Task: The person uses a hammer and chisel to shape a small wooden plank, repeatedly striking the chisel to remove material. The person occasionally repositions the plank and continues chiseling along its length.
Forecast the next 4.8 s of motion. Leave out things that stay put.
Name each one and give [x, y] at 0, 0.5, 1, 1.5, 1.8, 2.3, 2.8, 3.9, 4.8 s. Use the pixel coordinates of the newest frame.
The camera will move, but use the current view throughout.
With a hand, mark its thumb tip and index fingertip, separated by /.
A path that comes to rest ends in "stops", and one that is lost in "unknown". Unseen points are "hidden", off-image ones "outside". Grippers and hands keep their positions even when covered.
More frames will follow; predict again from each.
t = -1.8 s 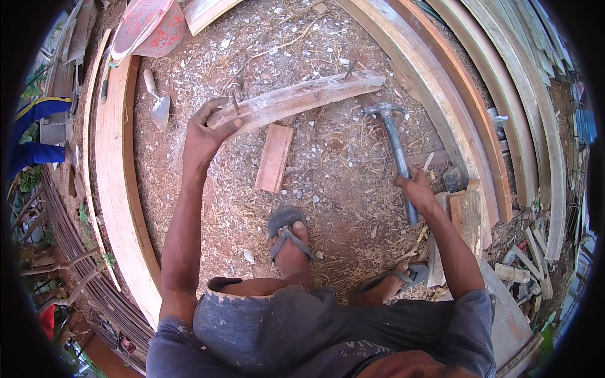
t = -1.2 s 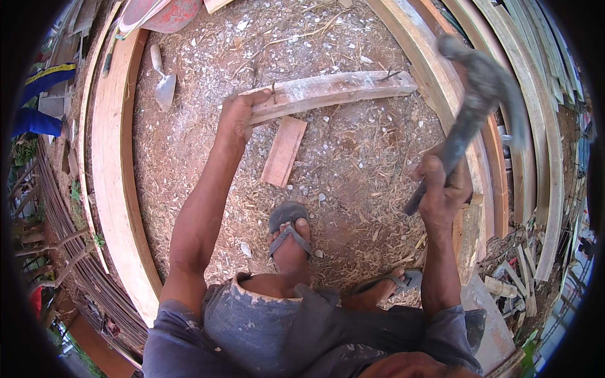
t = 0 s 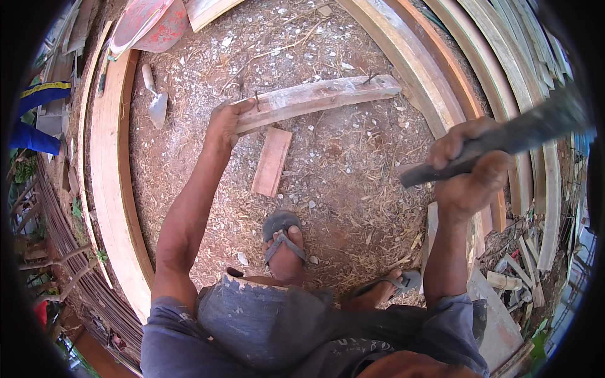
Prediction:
wooden plank with nails: [314, 96] [315, 103] [322, 105] [321, 106] [317, 102] [320, 91] [318, 90] [298, 94] [303, 120]
claw hammer with metal pipe handle: [506, 139] [436, 109] [391, 137] [360, 153] [415, 151] [417, 135] [419, 135] [348, 80] [344, 203]
left hand: [251, 100]/[251, 104] [252, 107]/[251, 111] [256, 108]/[256, 112] [259, 108]/[258, 111] [244, 98]/[249, 101] [235, 85]/[243, 110] [305, 107]/[298, 82] [300, 85]/[285, 86] [284, 110]/[277, 112]
right hand: [489, 158]/[451, 127] [428, 139]/[414, 143] [385, 152]/[387, 157] [358, 172]/[369, 174] [403, 155]/[399, 149] [409, 139]/[408, 130] [418, 110]/[416, 123] [309, 74]/[330, 83] [340, 217]/[342, 210]

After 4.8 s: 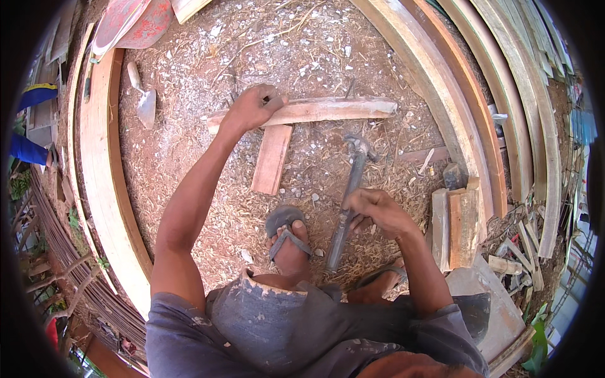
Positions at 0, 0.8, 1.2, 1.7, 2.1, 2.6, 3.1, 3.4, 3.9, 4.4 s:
wooden plank with nails: [302, 111] [309, 113] [309, 110] [307, 107] [304, 107] [312, 109] [301, 88] [283, 103] [354, 162] [370, 157]
claw hammer with metal pipe handle: [350, 196] [357, 196] [362, 197] [358, 197] [360, 198] [418, 156] [419, 157] [427, 138] [479, 151] [448, 125]
left hand: [282, 101]/[274, 102] [219, 105]/[225, 107] [214, 103]/[216, 98] [209, 99]/[213, 96] [211, 95]/[216, 99] [271, 114]/[261, 94] [310, 101]/[301, 74] [315, 73]/[284, 74] [375, 167]/[340, 158] [386, 165]/[352, 152]
right hand: [346, 211]/[347, 204] [345, 215]/[355, 206] [350, 195]/[354, 197] [346, 194]/[352, 192] [351, 192]/[355, 185] [398, 160]/[404, 138] [389, 146]/[399, 140] [413, 130]/[415, 132] [485, 127]/[469, 133] [436, 65]/[443, 101]

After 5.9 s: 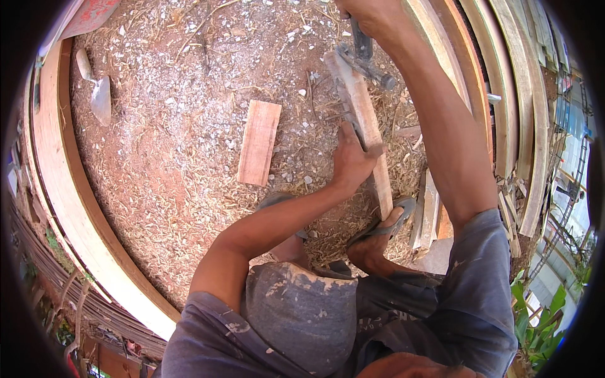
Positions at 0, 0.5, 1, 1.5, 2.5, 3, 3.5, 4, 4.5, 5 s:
claw hammer with metal pipe handle: [361, 33] [399, 10] [423, 32] [453, 35] [461, 100] [446, 34] [483, 84] [476, 118] [475, 76] [470, 112]
left hand: [386, 148]/[354, 128] [384, 148]/[354, 125] [384, 148]/[353, 125] [384, 146]/[354, 124] [384, 150]/[354, 127] [381, 148]/[351, 123] [384, 150]/[357, 129] [351, 132]/[343, 114] [332, 67]/[350, 46] [336, 68]/[347, 54]
right hand: outside outside/[361, 12] unknown

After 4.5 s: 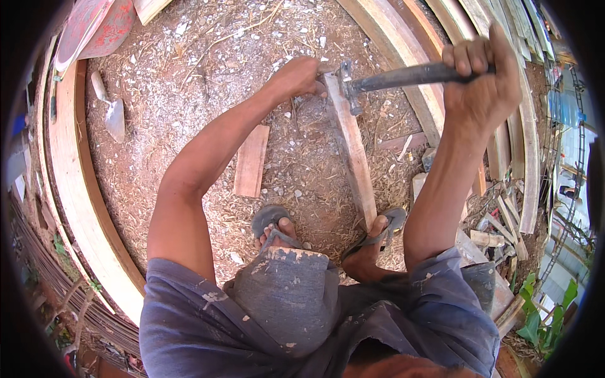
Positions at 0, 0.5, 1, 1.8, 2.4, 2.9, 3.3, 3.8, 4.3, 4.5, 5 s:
wooden plank with nails: [352, 146] [350, 147] [348, 149] [353, 146] [349, 147] [328, 154] [321, 183] [324, 191] [339, 163] [357, 152] [345, 147]
claw hammer with metal pipe handle: [421, 75] [415, 107] [413, 108] [430, 131] [429, 137] [430, 131] [435, 139] [424, 131] [425, 134] [420, 137] [412, 135]
left hand: [315, 90]/[330, 70] [318, 91]/[328, 77] [316, 97]/[322, 72] [326, 92]/[336, 65] [319, 100]/[326, 69] [290, 123]/[299, 84] [258, 159]/[271, 126] [263, 166]/[272, 144] [289, 94]/[309, 86] [301, 94]/[313, 88] [371, 181]/[342, 172]
right hand: [500, 39]/[490, 68] [512, 102]/[489, 132] [507, 110]/[483, 139] [513, 138]/[498, 157] [470, 68]/[471, 102] [454, 83]/[447, 92] [477, 115]/[470, 129] [447, 96]/[440, 112] [444, 101]/[438, 117] [441, 104]/[434, 120] [438, 96]/[431, 115]

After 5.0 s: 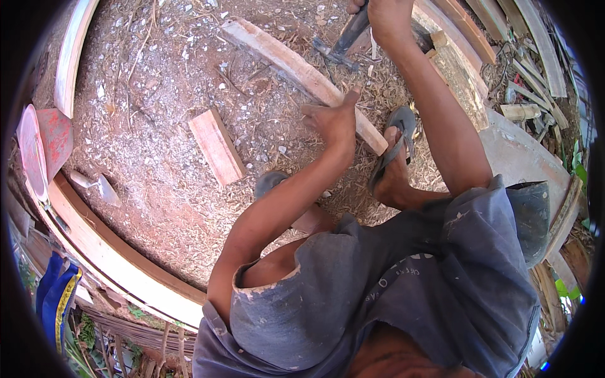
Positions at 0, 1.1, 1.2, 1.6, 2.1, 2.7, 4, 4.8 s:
wooden plank with nails: [307, 78] [277, 76] [276, 74] [280, 79] [266, 92] [258, 88] [267, 104] [283, 95]
claw hammer with metal pipe handle: [357, 26] outside outside outside outside outside [400, 23] [413, 97]
left hand: [354, 98]/[321, 104] [266, 92]/[260, 69] [271, 93]/[257, 65] [280, 114]/[260, 73] [269, 120]/[247, 81] [229, 82]/[226, 101] [232, 180]/[224, 178] [225, 155]/[227, 147]
right hand: outside outside outside outside [172, 20]/[223, 10] outside outside/[404, 7] [412, 107]/[418, 104]

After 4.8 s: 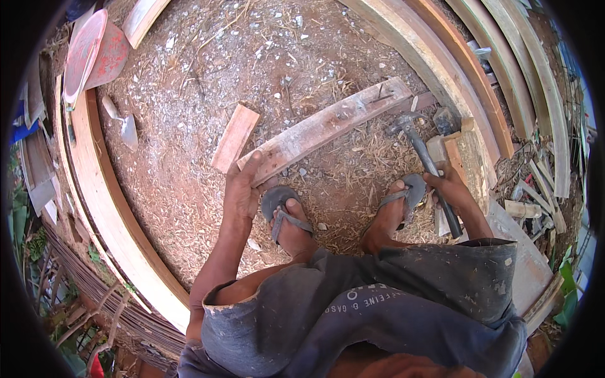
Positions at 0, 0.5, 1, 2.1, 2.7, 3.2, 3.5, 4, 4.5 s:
wooden plank with nails: [323, 126] [326, 60] [334, 66] [364, 97] [367, 102] [371, 102] [369, 106] [364, 113] [367, 132]
claw hammer with metal pipe handle: [428, 168] [412, 148] [447, 106] [499, 100] [451, 9] [443, 38] [425, 27] [403, 32] [400, 38]
left hand: [255, 154]/[258, 149] [249, 105]/[251, 104] [267, 108]/[261, 108] [337, 177]/[325, 153] [344, 177]/[321, 160] [350, 176]/[326, 162] [354, 180]/[331, 164] [352, 191]/[332, 174] [357, 207]/[339, 192]
right hand: [425, 176]/[431, 175] [410, 155]/[407, 163] [436, 114]/[438, 119] [516, 125]/[490, 77] unknown

